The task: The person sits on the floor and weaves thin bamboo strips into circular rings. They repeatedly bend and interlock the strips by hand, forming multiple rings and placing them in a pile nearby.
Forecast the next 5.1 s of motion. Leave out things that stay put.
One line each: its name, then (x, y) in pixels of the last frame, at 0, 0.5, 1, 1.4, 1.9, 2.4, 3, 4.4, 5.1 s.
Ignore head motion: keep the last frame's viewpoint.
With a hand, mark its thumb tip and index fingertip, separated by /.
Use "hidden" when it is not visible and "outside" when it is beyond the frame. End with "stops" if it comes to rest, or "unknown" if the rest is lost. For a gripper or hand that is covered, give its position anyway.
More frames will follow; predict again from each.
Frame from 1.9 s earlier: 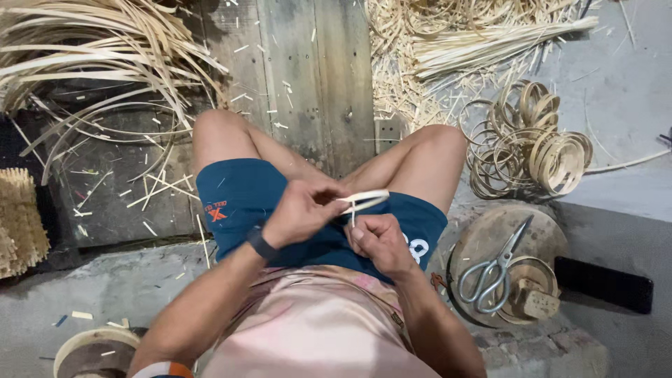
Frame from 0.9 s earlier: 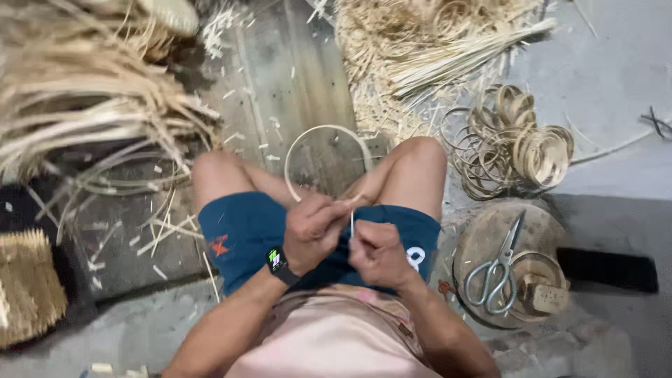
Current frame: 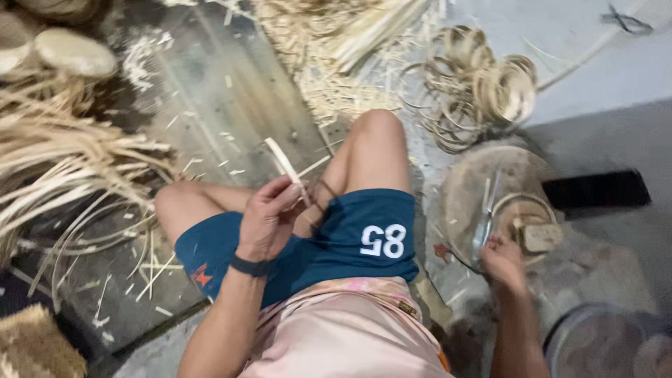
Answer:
bamboo ring: (287, 171) (319, 164) (318, 161) (333, 184) (339, 232) (334, 245) (315, 205) (299, 168) (304, 166)
metal scissors: (486, 218) (371, 226) (382, 232) (499, 221) (484, 233) stops
left hand: (293, 189)/(300, 179) (311, 192)/(315, 183) (311, 195)/(313, 183) (288, 184)/(301, 173) (309, 201)/(317, 191) (297, 168)/(310, 210) (289, 163)/(288, 186) (246, 153)/(263, 170) (249, 156)/(274, 166)
right hand: (474, 249)/(480, 241) (376, 250)/(396, 221) (375, 251)/(392, 236) (482, 245)/(497, 246) (328, 208)/(328, 194) (313, 214)/(309, 207) (339, 159)/(329, 178) (344, 143)/(335, 158) (339, 126)/(332, 150)

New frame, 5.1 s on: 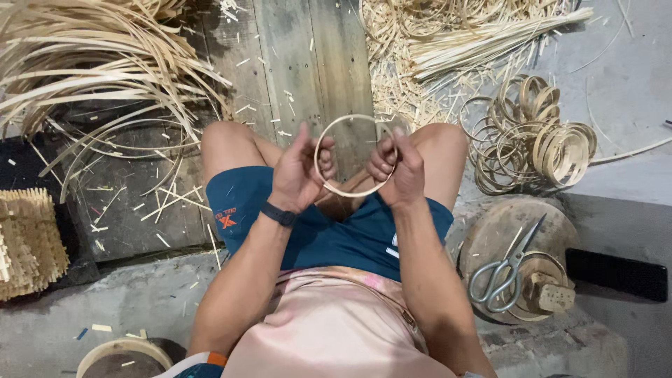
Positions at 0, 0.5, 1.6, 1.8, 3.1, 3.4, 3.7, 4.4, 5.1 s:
bamboo ring: (355, 155) (349, 176) (358, 195) (350, 182) (342, 200) (341, 211) (342, 217) hidden hidden
left hand: (305, 130)/(325, 147) (317, 142)/(312, 163) (330, 157)/(328, 190) (312, 146)/(313, 181) (321, 157)/(318, 178) (333, 165)/(319, 189) (340, 174)/(321, 193) (189, 141)/(176, 140) (153, 134)/(157, 138)
right hand: (401, 129)/(387, 148) (383, 134)/(388, 161) (353, 161)/(364, 155) (381, 154)/(372, 163) (374, 162)/(361, 180) (363, 166)/(359, 186) (347, 173)/(362, 189) (412, 133)/(404, 130) (392, 151)/(386, 150)

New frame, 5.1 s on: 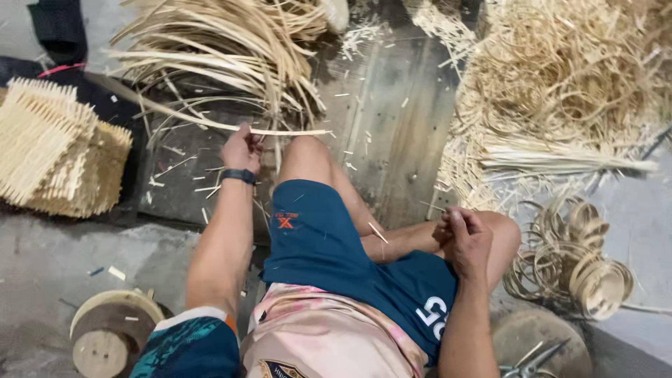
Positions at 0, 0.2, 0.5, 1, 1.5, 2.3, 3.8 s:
long flat bamboo strip: (210, 123) (218, 133) (275, 161) (333, 218) (322, 215) (317, 220) (342, 204)
left hand: (246, 120)/(248, 125) (266, 137)/(267, 134) (292, 157)/(288, 143) (279, 169)/(292, 162) (307, 190)/(302, 196) (331, 206)/(315, 216) (309, 196)/(316, 208)
right hand: (454, 214)/(447, 211) (416, 216)/(417, 202) (413, 195)/(409, 189) (428, 195)/(411, 195) (362, 185)/(370, 177) (349, 226)/(330, 212) (473, 191)/(461, 179)

